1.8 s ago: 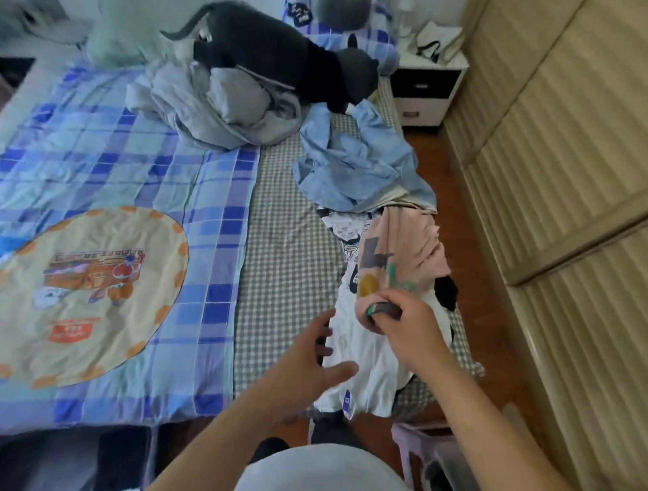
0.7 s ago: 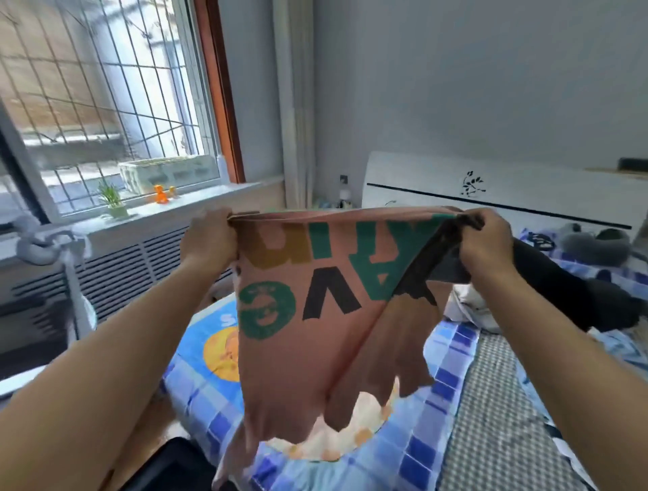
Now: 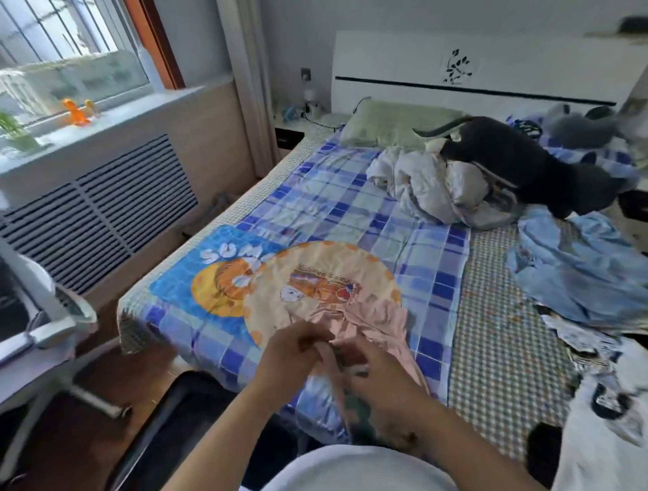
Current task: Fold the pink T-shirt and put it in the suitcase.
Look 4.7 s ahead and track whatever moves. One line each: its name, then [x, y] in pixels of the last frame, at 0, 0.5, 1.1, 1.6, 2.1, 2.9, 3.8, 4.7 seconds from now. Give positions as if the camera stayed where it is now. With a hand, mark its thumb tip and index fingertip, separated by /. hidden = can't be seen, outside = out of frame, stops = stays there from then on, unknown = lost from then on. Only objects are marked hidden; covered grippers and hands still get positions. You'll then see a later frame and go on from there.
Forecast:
pink printed T-shirt: [377, 339] [362, 394] [332, 345] [333, 400] [324, 304] [359, 391] [321, 227] [323, 304]
left hand: [314, 354]/[333, 342] [331, 338]/[323, 331] [337, 353]/[346, 338] [325, 337]/[335, 336] [267, 329]/[273, 335] [219, 451]/[239, 437] [182, 163]/[181, 151] [234, 385]/[244, 380]
right hand: [328, 369]/[330, 357] [332, 335]/[332, 341] [344, 327]/[336, 316] [330, 338]/[323, 335] [422, 174]/[404, 157] [514, 470]/[502, 458] [484, 150]/[492, 133] [433, 353]/[428, 347]

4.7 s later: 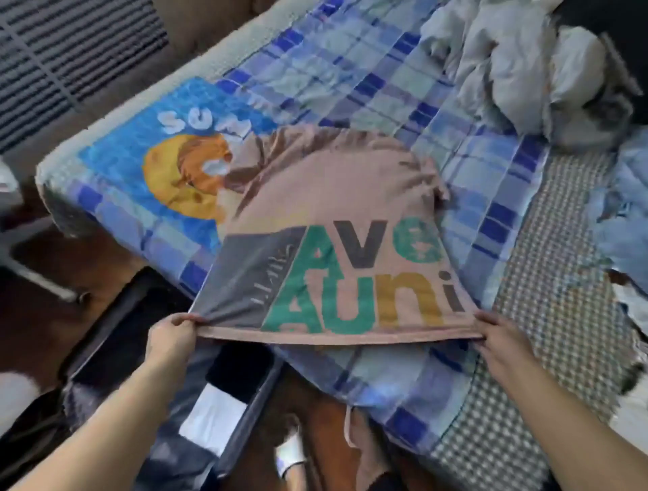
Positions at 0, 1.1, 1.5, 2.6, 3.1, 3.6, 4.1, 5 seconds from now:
pink printed T-shirt: [334, 233] [344, 254] [362, 245] [367, 257] [359, 260] [334, 260] [318, 262] [301, 299]
left hand: [192, 326]/[207, 319] [360, 209]/[357, 187] [370, 202]/[361, 181] [378, 200]/[351, 185] [381, 213]/[366, 197] [333, 191]/[340, 176] [296, 202]/[287, 169] [214, 390]/[219, 390]
right hand: [476, 325]/[473, 317] [431, 193]/[443, 195] [472, 203]/[474, 213] [438, 236]/[439, 232] [447, 296]/[451, 297] [390, 358]/[402, 360] [321, 374]/[335, 374] [384, 422]/[381, 419]

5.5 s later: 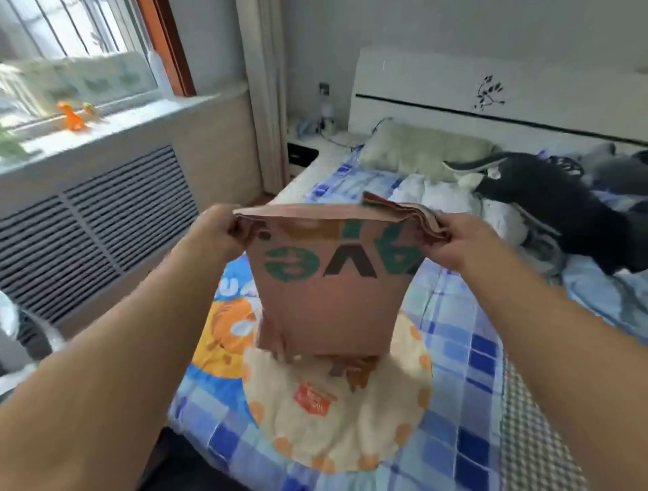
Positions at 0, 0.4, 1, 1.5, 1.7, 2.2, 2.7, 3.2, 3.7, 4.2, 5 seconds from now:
pink printed T-shirt: [329, 278] [340, 187] [321, 357] [324, 376] [325, 374] [327, 374] [321, 373] [318, 376] [341, 371] [336, 355] [324, 358]
left hand: [245, 218]/[248, 211] [224, 148]/[220, 145] [242, 445]/[245, 452] [318, 463]/[313, 474] [328, 474]/[324, 487] [324, 477]/[321, 487] [324, 478]/outside outside [333, 308]/[327, 299] [326, 292]/[318, 295] [310, 293]/[307, 284]
right hand: [425, 218]/[411, 213] [460, 168]/[450, 162] [377, 471]/[374, 471] [402, 431]/[402, 441] [397, 399]/[392, 393] [368, 325]/[375, 322] [324, 304]/[320, 301] [350, 311]/[344, 297] [378, 288]/[371, 284] [380, 280]/[377, 274] [327, 295]/[316, 278]

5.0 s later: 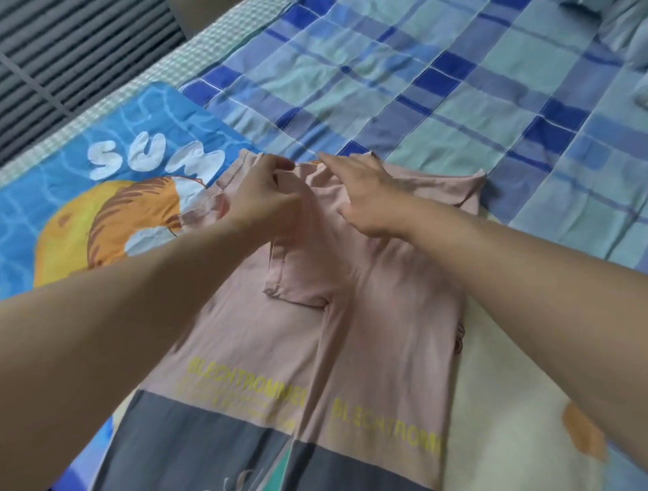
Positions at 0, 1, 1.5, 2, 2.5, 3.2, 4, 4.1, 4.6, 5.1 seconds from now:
pink printed T-shirt: [309, 349] [335, 371] [327, 366] [319, 366] [323, 361] [307, 361] [302, 355] [301, 352] [301, 350] [309, 352]
left hand: [295, 192]/[294, 167] [346, 333]/[338, 313] [362, 317]/[362, 318] [346, 336]/[355, 330] [323, 316]/[317, 319] [348, 282]/[335, 289] [363, 289]/[364, 261] [387, 307]/[381, 268] [388, 353]/[388, 304] [173, 226]/[165, 242]
right hand: [342, 202]/[320, 154] [455, 254]/[433, 221] [456, 254]/[441, 227] [464, 257]/[439, 232] [376, 176]/[366, 167] [384, 186]/[383, 161] [378, 182]/[381, 162] [376, 233]/[378, 200] [432, 195]/[439, 166] [323, 231]/[331, 199]

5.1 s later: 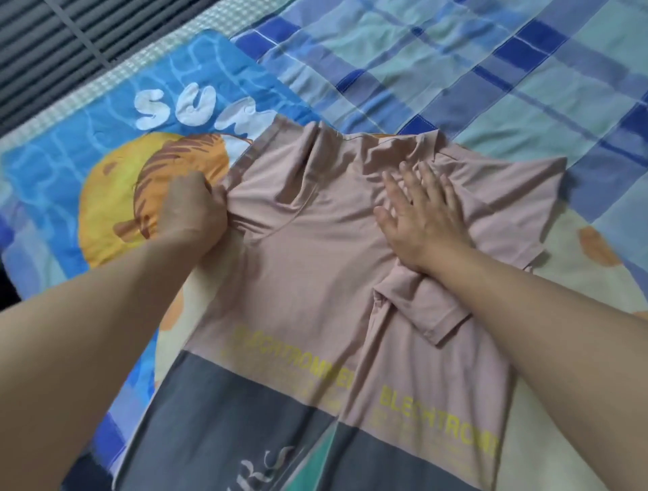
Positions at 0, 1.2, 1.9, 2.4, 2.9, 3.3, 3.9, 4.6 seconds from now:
pink printed T-shirt: [349, 334] [338, 390] [401, 417] [434, 430] [433, 417] [416, 406] [417, 415] [433, 428]
left hand: [219, 186]/[209, 202] [172, 466]/[144, 456] outside outside outside outside outside outside
right hand: [379, 208]/[388, 175] [400, 252]/[395, 255] [548, 279]/[533, 251] [609, 267]/[585, 229] [603, 301]/[608, 259] [482, 313]/[489, 267] outside/[491, 471] outside

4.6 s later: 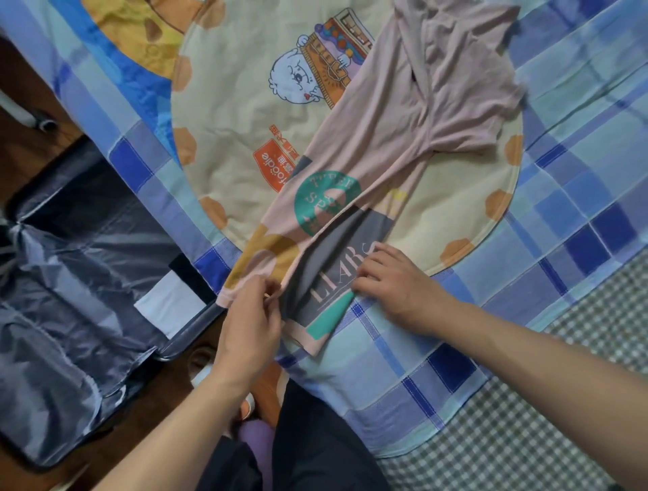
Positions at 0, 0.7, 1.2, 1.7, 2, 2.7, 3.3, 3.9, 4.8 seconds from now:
pink printed T-shirt: [373, 167] [363, 167] [362, 163] [371, 160] [373, 160] [329, 107] [316, 111] [314, 119] [301, 114]
left hand: [275, 299]/[281, 292] [315, 333]/[319, 328] [323, 346]/[325, 337] [280, 295]/[234, 268] [254, 277]/[243, 293] [240, 162]/[225, 119] [339, 179]/[358, 149] [361, 187]/[368, 187] [345, 113]/[356, 123]
right hand: [384, 285]/[358, 285] [399, 281]/[372, 279] [454, 159]/[463, 144] [492, 141]/[523, 127] [455, 39]/[474, 15] [452, 119]/[475, 99] [453, 178]/[447, 180] [454, 90]/[456, 94] [450, 69]/[459, 95]

